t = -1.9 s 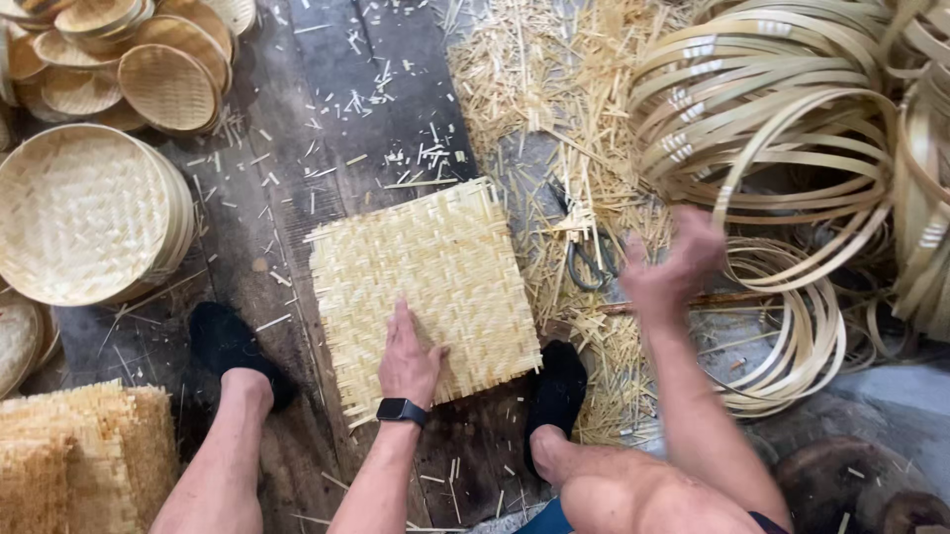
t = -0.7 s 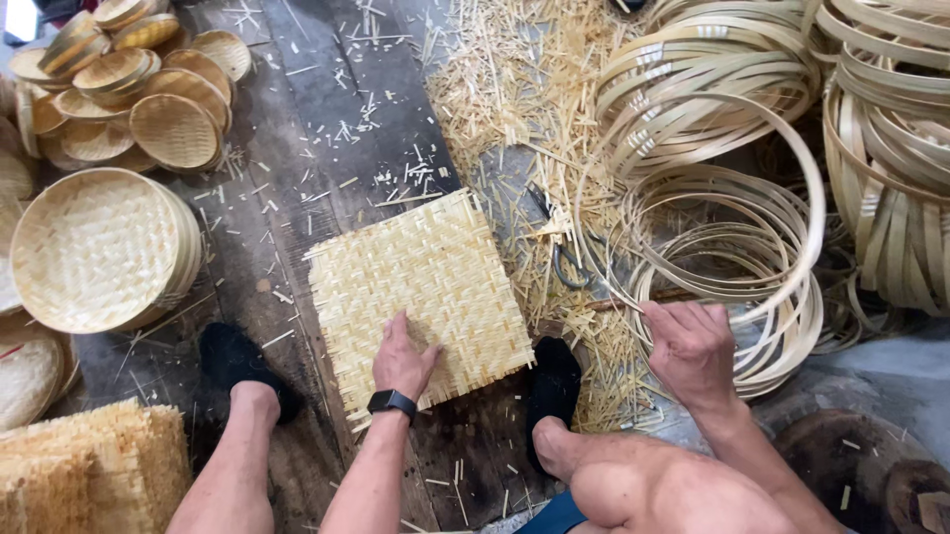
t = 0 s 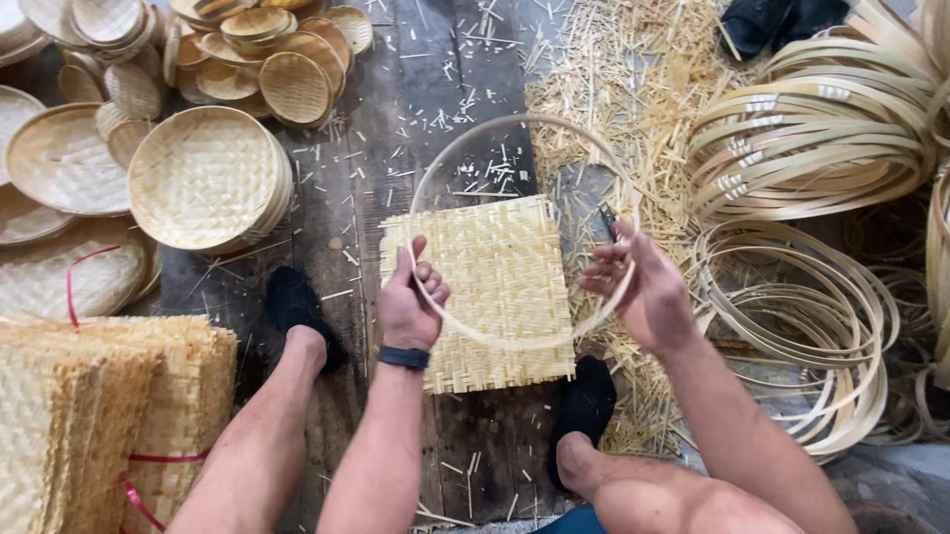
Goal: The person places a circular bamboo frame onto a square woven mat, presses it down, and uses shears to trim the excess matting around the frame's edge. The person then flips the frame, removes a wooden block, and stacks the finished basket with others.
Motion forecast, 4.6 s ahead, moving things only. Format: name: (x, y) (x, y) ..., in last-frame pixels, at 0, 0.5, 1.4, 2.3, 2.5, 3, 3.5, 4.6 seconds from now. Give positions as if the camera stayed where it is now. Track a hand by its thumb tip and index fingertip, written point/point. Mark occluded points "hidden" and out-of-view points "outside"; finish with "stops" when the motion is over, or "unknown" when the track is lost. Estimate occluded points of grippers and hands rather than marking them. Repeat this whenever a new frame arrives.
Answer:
circular bamboo hoop: (522, 231) (509, 293) (508, 275) (475, 294) (474, 293) (474, 286) (476, 293) (486, 286)
left hand: (398, 251)/(425, 243) (382, 261)/(396, 270) (387, 263)/(401, 286) (395, 309)/(386, 290) (396, 309)/(382, 289) (397, 300)/(387, 292) (400, 307)/(394, 302) (463, 211)/(467, 209)
right hand: (634, 239)/(610, 224) (595, 248)/(578, 234) (625, 220)/(607, 250) (549, 276)/(553, 269) (548, 279)/(551, 270) (548, 274)/(554, 267) (549, 276)/(555, 269) (447, 366)/(444, 315)

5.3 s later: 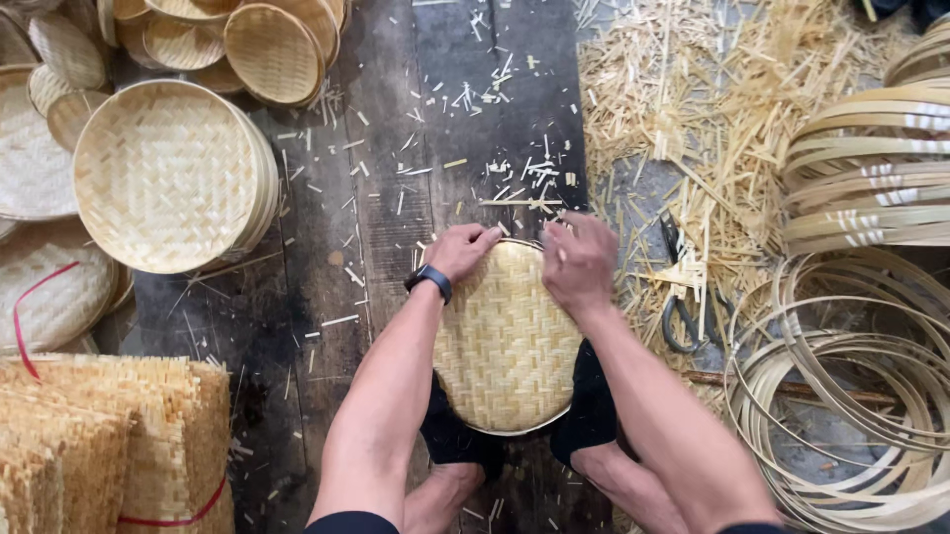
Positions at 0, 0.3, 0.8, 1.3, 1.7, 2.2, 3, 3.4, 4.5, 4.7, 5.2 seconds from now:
circular bamboo hoop: (505, 337) (503, 331) (502, 339) (504, 333) (500, 352) (526, 349) (538, 370) (537, 378) (532, 342) stops
woven bamboo mat: (505, 337) (503, 331) (502, 340) (504, 333) (500, 349) (526, 340) (538, 370) (537, 378) (535, 342) stops
round wooden block: hidden hidden hidden hidden hidden (525, 332) (534, 367) (537, 374) (532, 341) stops
metal shears: (686, 294) (686, 294) (686, 294) (686, 294) (686, 294) (686, 294) (686, 294) (686, 294) (632, 309) (634, 319) (640, 316)
left hand: (499, 230)/(488, 243) (489, 227)/(480, 241) (449, 251)/(444, 269) (375, 341)/(374, 339) (390, 321)/(405, 327) (374, 302)/(416, 294) (503, 385)/(457, 346) (506, 375)/(464, 339) (577, 371)/(565, 306) (570, 380)/(569, 312) (559, 396)/(579, 329)
right hand: (546, 236)/(551, 232) (564, 244)/(558, 267) (567, 256)/(564, 288) (716, 357)/(744, 358) (603, 340)/(598, 340) (687, 291)/(618, 304) (560, 365)/(575, 314) (658, 333)/(663, 324) (640, 330)/(667, 307) (661, 331)/(666, 337) (654, 322)/(668, 322)

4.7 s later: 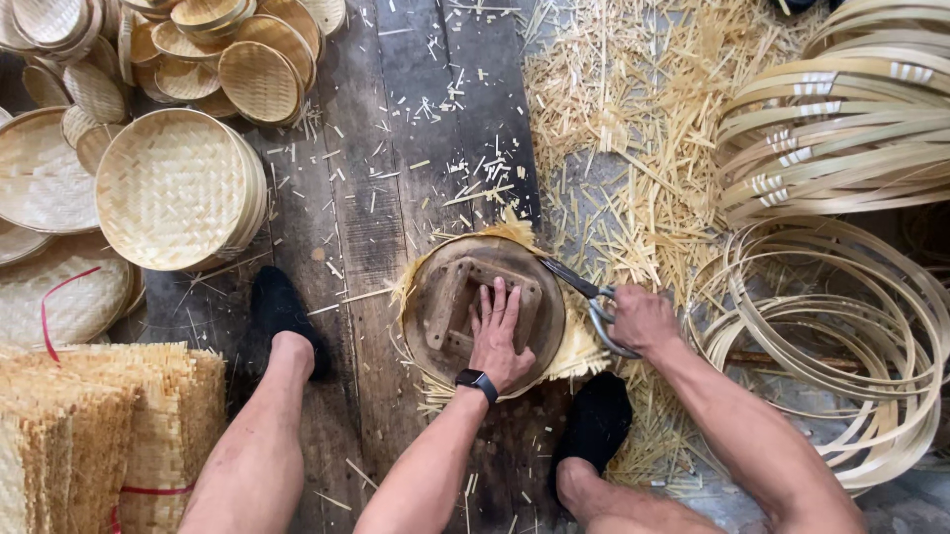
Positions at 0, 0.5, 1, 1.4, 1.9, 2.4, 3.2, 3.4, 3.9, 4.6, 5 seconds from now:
metal shears: (589, 294) (599, 292) (594, 294) (579, 281) (592, 289) (593, 291) (584, 312) (590, 307) (600, 293) (577, 283) (585, 286)
left hand: (526, 350)/(516, 285) (515, 364)/(526, 300) (519, 359)/(511, 297) (538, 331)/(493, 288) (534, 366)/(506, 301) (509, 382)/(511, 318) (496, 392)/(512, 329) (496, 392)/(514, 330) (513, 359)/(483, 296) (527, 356)/(499, 290) (517, 368)/(509, 298)
right hand: (614, 302)/(622, 309) (611, 296)/(626, 297) (608, 300)/(622, 303) (590, 291)/(612, 294) (603, 302)/(621, 300) (607, 298)/(627, 302) (589, 316)/(609, 322) (593, 313)/(617, 317) (601, 304)/(625, 306) (591, 303)/(607, 277) (600, 294)/(613, 290)

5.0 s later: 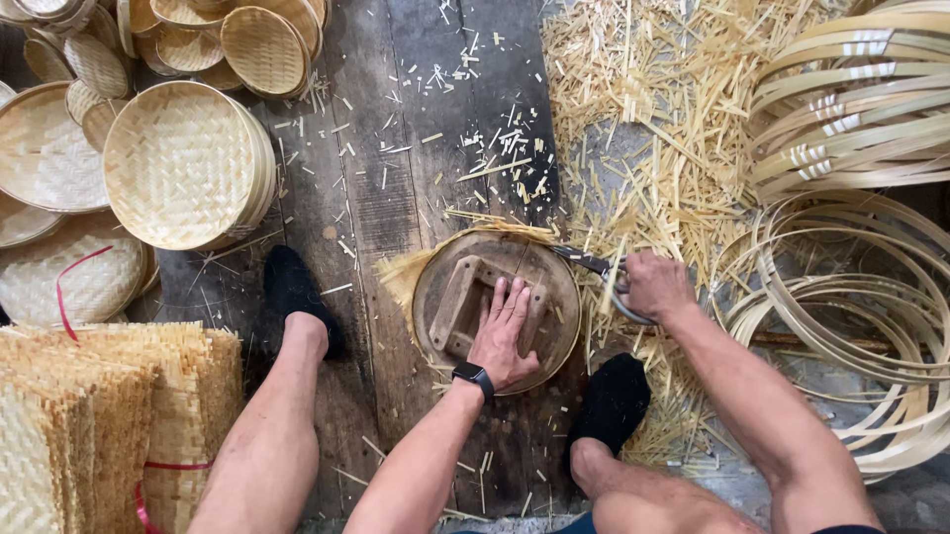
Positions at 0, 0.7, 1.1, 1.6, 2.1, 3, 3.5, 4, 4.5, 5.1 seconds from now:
metal shears: (606, 271) (580, 280) (590, 273) (587, 273) (598, 286) (607, 296) (651, 253) (674, 262) stops
left hand: (533, 356)/(525, 285) (546, 305)/(485, 279) (549, 332)/(500, 287) (541, 358)/(509, 292) (526, 379)/(523, 309) (490, 371)/(521, 336) (489, 372)/(526, 340) (514, 239)/(510, 233) (531, 241)/(518, 237) (431, 282)/(424, 284)
right hand: (621, 280)/(636, 276) (598, 268)/(606, 259) (603, 279)/(620, 269) (586, 281)/(605, 254) (608, 280)/(624, 276) (624, 294)/(641, 285) (652, 264)/(670, 282) (583, 314)/(588, 315) (571, 311)/(575, 314) (576, 336)/(581, 328)

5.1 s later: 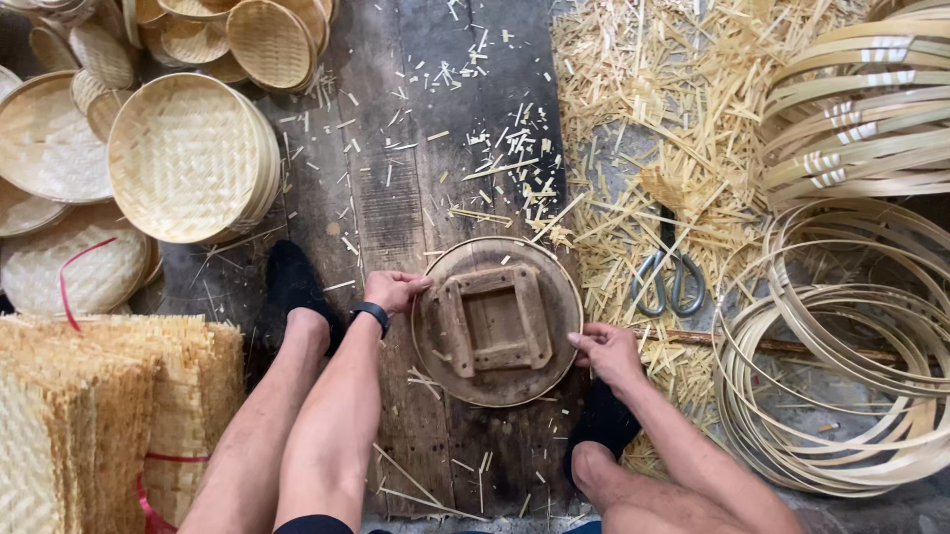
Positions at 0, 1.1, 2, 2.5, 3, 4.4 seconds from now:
circular bamboo hoop: (496, 322) (509, 301) (444, 252) (468, 291) (484, 282) (157, 153)
woven bamboo mat: hidden hidden (444, 252) (468, 291) (484, 282) (157, 153)
round wooden block: (496, 322) (508, 301) (607, 366) hidden hidden (463, 297)
left hand: (428, 280)/(421, 282) (460, 358)/(462, 364) (362, 268)/(364, 261) (385, 237)/(392, 243) (560, 355)/(557, 319) (93, 331)/outside
right hand: (572, 336)/(577, 328) (580, 337)/(589, 334) (697, 332)/(641, 293) (595, 314)/(549, 324) (599, 342)/(576, 352) (568, 324)/(552, 338)

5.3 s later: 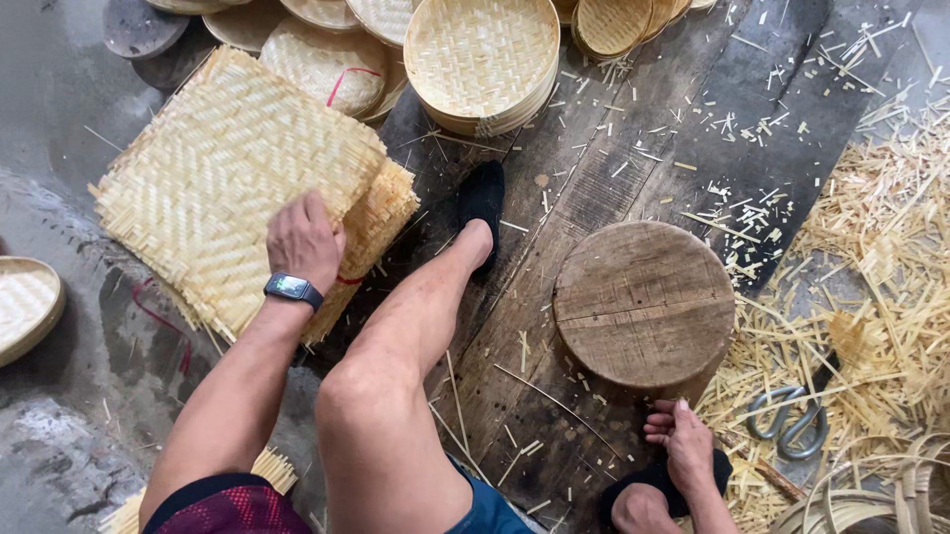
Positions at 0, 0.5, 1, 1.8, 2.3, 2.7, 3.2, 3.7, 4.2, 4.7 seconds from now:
woven bamboo mat: (237, 185) (78, 122) (214, 131) (248, 148) (683, 244) (643, 324) (633, 314) (690, 348) (648, 310) (646, 300)
bunch of square woven mats: (237, 193) (83, 138) (221, 149) (277, 180) stops
left hand: (331, 225)/(307, 195) (361, 215)/(334, 168) (229, 250)/(167, 291) (299, 149)/(300, 175) (598, 329)/(615, 312) (588, 275)/(570, 244) (572, 283)/(558, 268) (662, 388)/(663, 392) (577, 278)/(565, 257) (620, 350)/(639, 293)
right hand: (681, 404)/(656, 406) (678, 404)/(654, 405) (680, 400)/(656, 403) (672, 404)/(648, 408) (790, 396)/(740, 378) (717, 359)/(721, 367) (715, 337)/(763, 332) (634, 353)/(657, 314) (632, 353)/(654, 314) (808, 385)/(845, 374)

